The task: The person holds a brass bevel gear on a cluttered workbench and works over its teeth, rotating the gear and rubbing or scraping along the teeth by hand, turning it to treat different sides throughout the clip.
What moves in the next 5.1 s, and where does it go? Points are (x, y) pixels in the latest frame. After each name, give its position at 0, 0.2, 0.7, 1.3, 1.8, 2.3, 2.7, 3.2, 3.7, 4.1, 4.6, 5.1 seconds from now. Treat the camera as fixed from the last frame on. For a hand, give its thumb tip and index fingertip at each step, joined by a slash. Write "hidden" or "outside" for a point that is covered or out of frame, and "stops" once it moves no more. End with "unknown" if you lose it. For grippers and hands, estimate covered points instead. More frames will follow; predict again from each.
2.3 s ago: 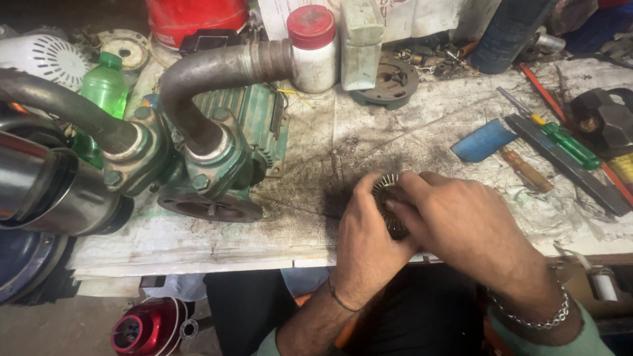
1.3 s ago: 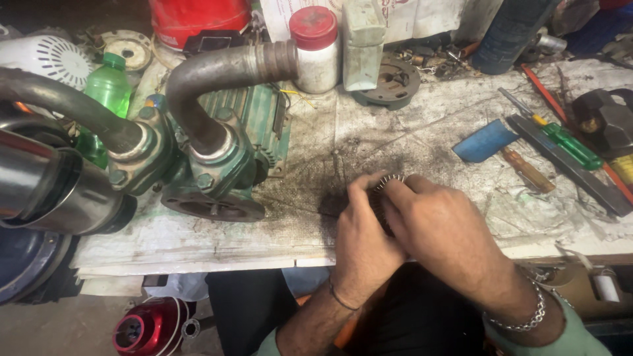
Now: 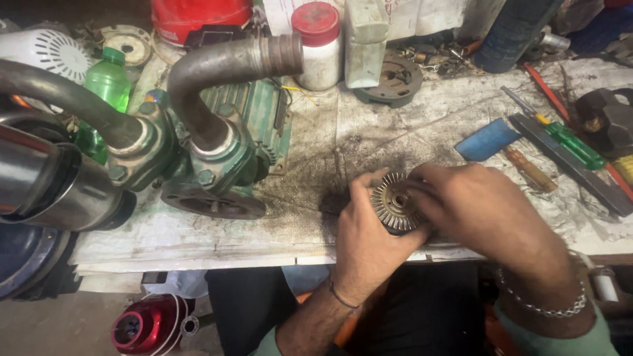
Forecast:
folded piece of brown sandpaper: (413, 186) (441, 176) (414, 191) (409, 184) (415, 184) (413, 183) (418, 189) (416, 192) (418, 193) (417, 192) (419, 189) (412, 185)
right hand: (407, 200)/(414, 183) (434, 188)/(434, 169) (412, 209)/(426, 190) (402, 199)/(413, 184) (405, 198)/(412, 181) (407, 199)/(413, 182) (413, 206)/(416, 187) (416, 209)/(419, 191) (417, 209)/(423, 193) (413, 208)/(421, 193) (413, 203)/(420, 190) (408, 200)/(417, 187)

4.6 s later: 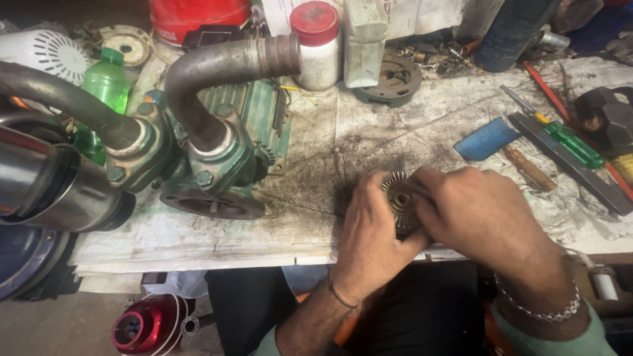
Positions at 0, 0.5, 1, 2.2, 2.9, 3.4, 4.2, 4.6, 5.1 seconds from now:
folded piece of brown sandpaper: (418, 189) (412, 184) (410, 188) (407, 183) (408, 184) (413, 189) (406, 185) (410, 189) (406, 183)
right hand: (412, 203)/(420, 190) (407, 199)/(416, 187) (408, 202)/(418, 186) (406, 199)/(408, 182) (406, 201)/(417, 185) (410, 204)/(421, 188) (408, 193)/(412, 172) (415, 205)/(420, 182) (407, 195)/(413, 177)

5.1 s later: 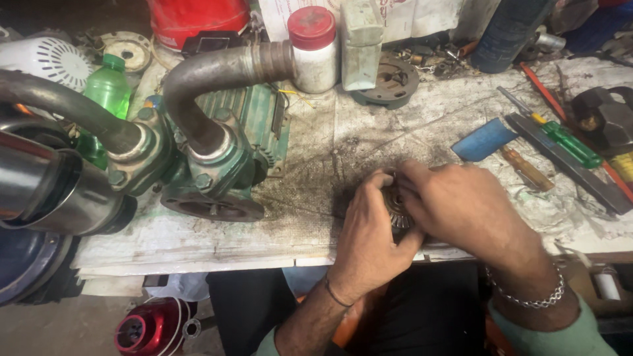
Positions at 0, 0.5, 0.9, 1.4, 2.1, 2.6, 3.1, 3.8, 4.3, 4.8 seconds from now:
folded piece of brown sandpaper: (405, 184) (417, 193) (408, 184) (418, 193) (410, 183) (413, 191) (407, 185) (411, 188) (410, 184) (417, 192)
right hand: (406, 196)/(412, 178) (415, 207)/(423, 189) (409, 201)/(417, 184) (410, 208)/(423, 190) (409, 200)/(413, 184) stops

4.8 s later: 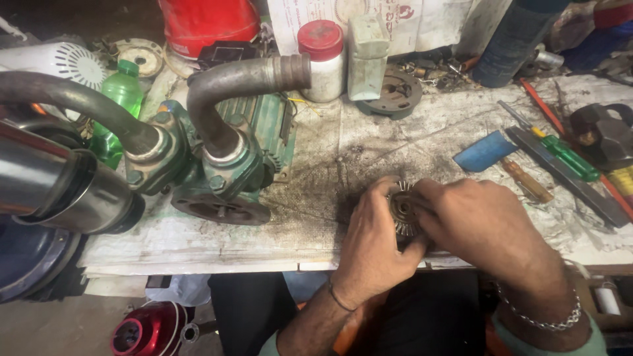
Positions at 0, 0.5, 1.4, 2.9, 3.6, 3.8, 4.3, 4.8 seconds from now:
folded piece of brown sandpaper: (418, 201) (411, 193) (430, 195) (416, 195) (411, 194) (416, 196) (423, 191) (433, 184)
left hand: (423, 237)/(392, 181) (422, 236)/(392, 182) (432, 238)/(378, 177) stops
right hand: (411, 212)/(418, 195) (408, 206)/(414, 190) (423, 208)/(423, 186) (408, 210)/(406, 190) (406, 210)/(402, 191) (408, 207)/(400, 191) (417, 207)/(415, 190) (438, 191)/(420, 171)

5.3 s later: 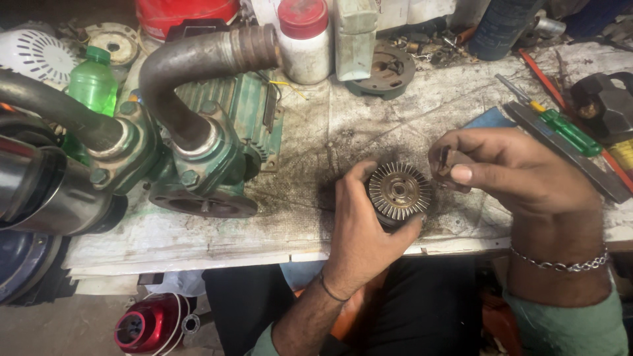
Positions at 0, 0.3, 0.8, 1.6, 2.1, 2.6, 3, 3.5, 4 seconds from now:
folded piece of brown sandpaper: (450, 166) (449, 165) (442, 147) (438, 149) (448, 164) (444, 165) (448, 167) (440, 153) (423, 165)
right hand: (458, 170)/(430, 168) (441, 176)/(425, 177) (442, 156)/(420, 156) (456, 156)/(423, 135) (440, 181)/(433, 161) (434, 183)/(430, 157) (439, 184)/(439, 163) (464, 139)/(445, 142) (416, 181)/(405, 155)

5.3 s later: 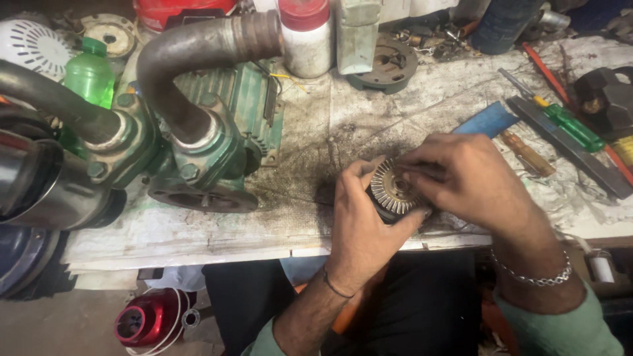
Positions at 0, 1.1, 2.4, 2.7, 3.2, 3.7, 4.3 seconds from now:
folded piece of brown sandpaper: (417, 169) (413, 176) (414, 176) (411, 177) (415, 177) (401, 174) (401, 175)

